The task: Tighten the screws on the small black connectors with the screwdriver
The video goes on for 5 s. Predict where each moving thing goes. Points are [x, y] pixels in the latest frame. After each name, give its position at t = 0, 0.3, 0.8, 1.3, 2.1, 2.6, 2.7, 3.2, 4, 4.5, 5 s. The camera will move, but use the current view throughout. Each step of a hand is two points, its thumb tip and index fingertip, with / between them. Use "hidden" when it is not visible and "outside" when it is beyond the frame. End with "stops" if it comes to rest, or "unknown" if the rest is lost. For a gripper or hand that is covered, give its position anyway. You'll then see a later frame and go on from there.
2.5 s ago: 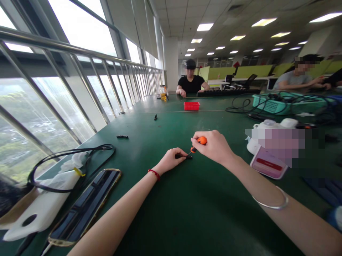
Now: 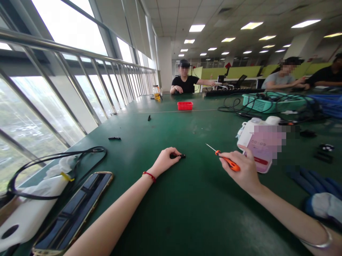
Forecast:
orange and black screwdriver: [222, 156] [197, 152] [185, 149] [185, 151] [184, 151] [184, 151] [184, 151] [186, 150] [186, 151] [181, 154] [185, 149]
right hand: [221, 161]/[219, 159] [200, 159]/[195, 157] [186, 161]/[185, 155] [186, 159]/[184, 157] [186, 159]/[184, 158] [186, 160]/[184, 158] [186, 159]/[184, 158] [188, 158]/[185, 157] [186, 159]/[185, 157] [184, 162]/[181, 160] [185, 155]/[184, 155]

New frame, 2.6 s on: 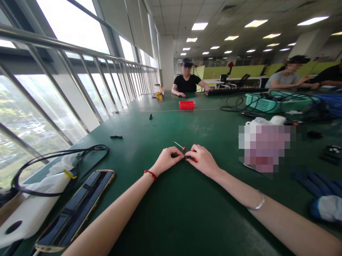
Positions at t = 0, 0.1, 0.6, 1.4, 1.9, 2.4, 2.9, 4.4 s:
small black connector: [182, 156] [182, 156] [186, 157] [184, 157] [182, 160] [185, 154] [185, 155] [122, 155]
left hand: [183, 156]/[184, 158] [183, 157]/[184, 158] [185, 158]/[184, 159] [184, 157]/[183, 159] [184, 162]/[182, 164] [186, 157]/[184, 155] [184, 156]/[184, 156] [122, 155]/[118, 156]
right hand: [188, 159]/[186, 157] [188, 158]/[186, 157] [190, 157]/[187, 156] [188, 158]/[187, 156] [186, 162]/[183, 159] [188, 155]/[186, 154] [189, 155]/[188, 155] [195, 150]/[189, 152]

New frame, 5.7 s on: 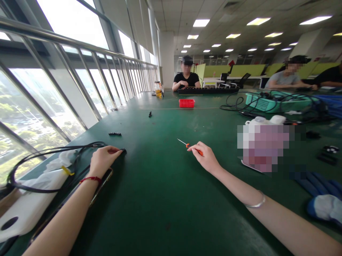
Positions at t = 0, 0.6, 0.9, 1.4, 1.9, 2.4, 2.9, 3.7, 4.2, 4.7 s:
orange and black screwdriver: [190, 147] [191, 146] [193, 140] [193, 139] [190, 142] stops
small black connector: [122, 151] [122, 152] [140, 153] [181, 154] stops
left hand: [123, 152]/[118, 153] [123, 153]/[119, 153] [144, 154]/[142, 154] [183, 157]/[184, 156] [183, 157]/[184, 157] [183, 157]/[184, 156] [183, 157]/[184, 157] [183, 157]/[184, 157] [182, 157]/[181, 155] [182, 157]/[181, 155]
right hand: [193, 150]/[188, 152] [193, 151]/[188, 151] [194, 146]/[190, 142] [191, 126]/[196, 134] [187, 131]/[191, 138] [188, 130]/[192, 137] [186, 136]/[188, 133] [183, 135]/[188, 133] [184, 133]/[188, 132] [184, 132]/[189, 132]

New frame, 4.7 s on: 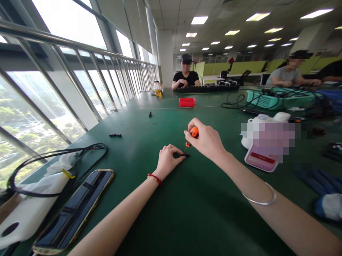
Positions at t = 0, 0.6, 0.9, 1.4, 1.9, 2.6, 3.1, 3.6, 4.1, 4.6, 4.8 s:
orange and black screwdriver: [190, 142] [188, 142] [188, 141] [189, 142] [183, 138] [185, 138] [184, 139] [186, 139] [186, 138] [185, 140] [183, 140]
right hand: [186, 133]/[190, 132] [183, 135]/[188, 129] [189, 136]/[189, 126] [188, 135]/[190, 128] [179, 124]/[183, 130] [177, 125]/[186, 131] [182, 127]/[181, 129] [180, 130]/[184, 129] [180, 129]/[186, 131] [179, 130]/[183, 132] [181, 134]/[178, 129]

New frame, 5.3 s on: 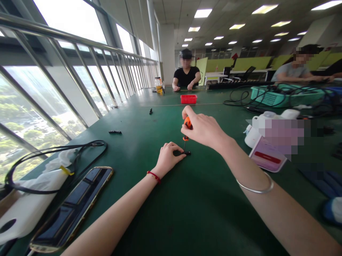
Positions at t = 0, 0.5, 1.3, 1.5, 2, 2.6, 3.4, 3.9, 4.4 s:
right hand: [184, 127]/[182, 121] [179, 128]/[186, 128] [180, 127]/[187, 129] [181, 132]/[184, 128] [189, 122]/[194, 127] [188, 123]/[193, 128] [189, 125]/[191, 123] [187, 123]/[192, 128] [188, 126]/[191, 127]

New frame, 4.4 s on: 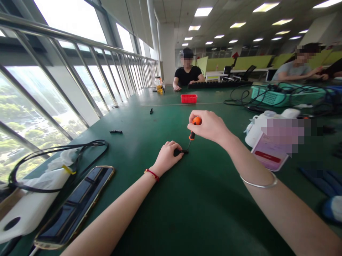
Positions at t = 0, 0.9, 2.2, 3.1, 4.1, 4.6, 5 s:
orange and black screwdriver: [192, 134] [193, 134] [192, 134] [191, 134] [200, 126] [189, 144] [188, 145]
right hand: [189, 126]/[192, 126] [188, 122]/[194, 128] [186, 123]/[193, 128] [188, 127]/[191, 125] [197, 121]/[196, 128] [189, 154]/[188, 150] [188, 154]/[187, 152]

